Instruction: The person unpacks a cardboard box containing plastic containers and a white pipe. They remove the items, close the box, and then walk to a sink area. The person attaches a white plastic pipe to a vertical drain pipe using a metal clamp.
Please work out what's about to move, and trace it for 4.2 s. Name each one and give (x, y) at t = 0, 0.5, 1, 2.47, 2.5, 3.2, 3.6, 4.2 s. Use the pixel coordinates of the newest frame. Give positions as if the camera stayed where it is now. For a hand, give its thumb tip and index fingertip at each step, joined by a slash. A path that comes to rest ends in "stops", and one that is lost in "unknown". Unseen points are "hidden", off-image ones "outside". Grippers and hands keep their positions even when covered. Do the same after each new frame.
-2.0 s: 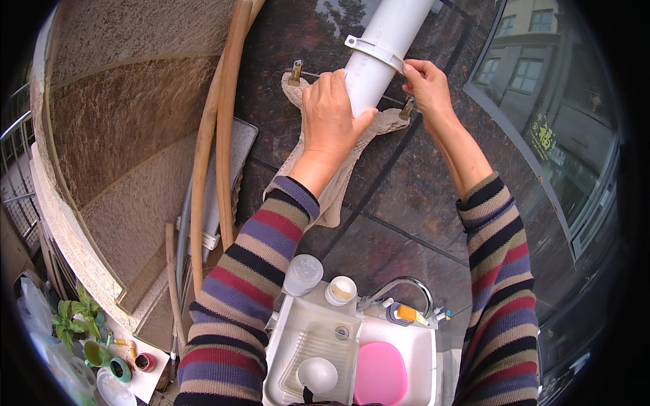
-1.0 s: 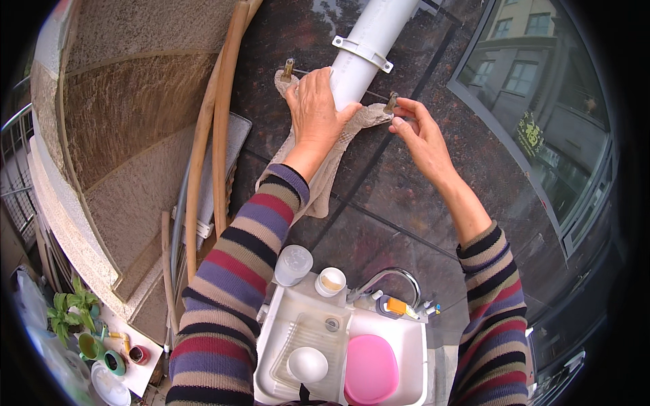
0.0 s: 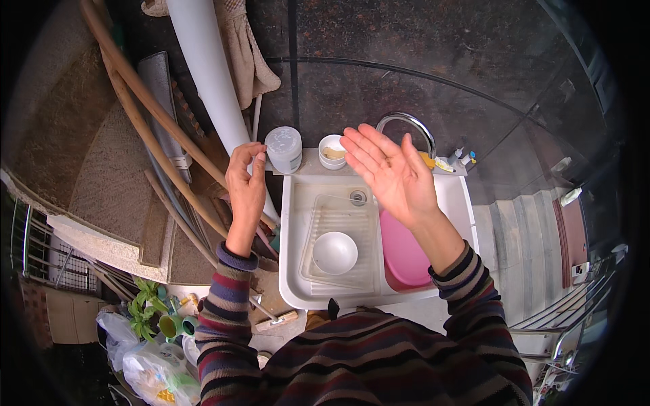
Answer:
left hand: (262, 154)/(262, 149) (308, 303)/(308, 303) (339, 336)/(339, 332) (410, 389)/(412, 388) (411, 390)/(414, 389) outside outside outside
right hand: (408, 134)/(361, 127) (418, 201)/(385, 202) (452, 207)/(420, 205) (326, 357)/(316, 353) (329, 363)/(320, 360) (316, 363)/(314, 360) outside outside

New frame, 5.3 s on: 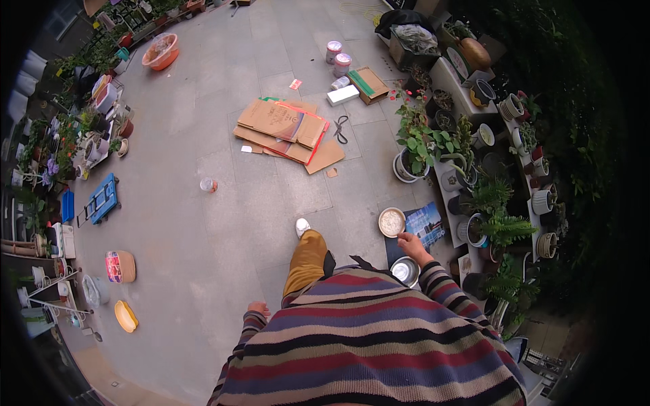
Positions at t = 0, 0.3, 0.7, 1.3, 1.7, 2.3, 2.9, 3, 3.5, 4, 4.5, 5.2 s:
brown cardboard box with green stripe: (368, 85) (368, 85) (368, 85) (368, 85) (374, 86) (363, 73) (303, 95) (299, 97) (301, 88) (305, 111) (310, 111) (313, 104)
black-handled scissors: (339, 129) (339, 129) (339, 129) (339, 129) (339, 129) (339, 129) (339, 129) (339, 129) (339, 129) (339, 129) (348, 133) (329, 103)
left hand: (266, 299)/(268, 302) (243, 214)/(244, 217) (279, 164)/(281, 168) (338, 121)/(341, 124) (345, 138)/(348, 141) (330, 116)/(332, 124) (289, 94)/(267, 105) (290, 95)/(268, 101) (309, 112)/(292, 96) (309, 123)/(299, 124) (315, 124)/(303, 125) (314, 114)/(308, 119)
right hand: (399, 238)/(399, 234) (398, 186)/(397, 184) (375, 111)/(374, 114) (372, 107)/(380, 109) (376, 95)/(379, 98) (384, 87)/(384, 88) (336, 119)/(333, 122) (332, 125)/(331, 128) (310, 95)/(317, 100) (314, 121)/(316, 122) (343, 132)/(350, 132) (325, 103)/(326, 102)

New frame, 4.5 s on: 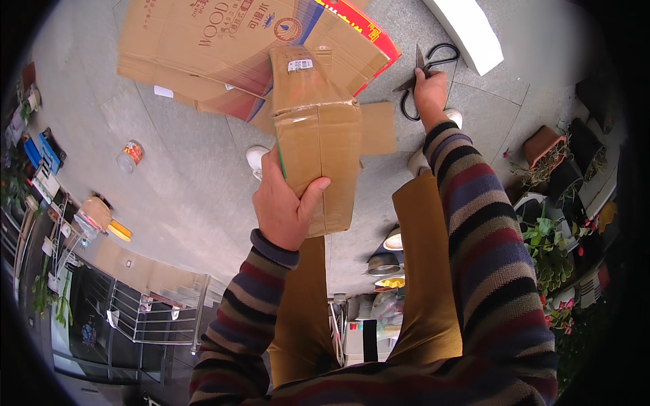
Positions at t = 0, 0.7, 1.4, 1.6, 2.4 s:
brown cardboard box with green stripe: (317, 142) (324, 184) (296, 167) (302, 164) (291, 205)
black-handled scissors: (424, 77) (422, 152) (386, 92) (376, 152) (449, 139)
left hand: (324, 179)/(284, 142) (333, 144)/(305, 141) (350, 118)/(320, 124) (333, 90)/(309, 100) (300, 124)/(262, 101)
right hand: (414, 68)/(430, 75) (406, 141)/(416, 121) (378, 122)/(395, 113) (374, 173)/(387, 165) (432, 152)/(436, 139)

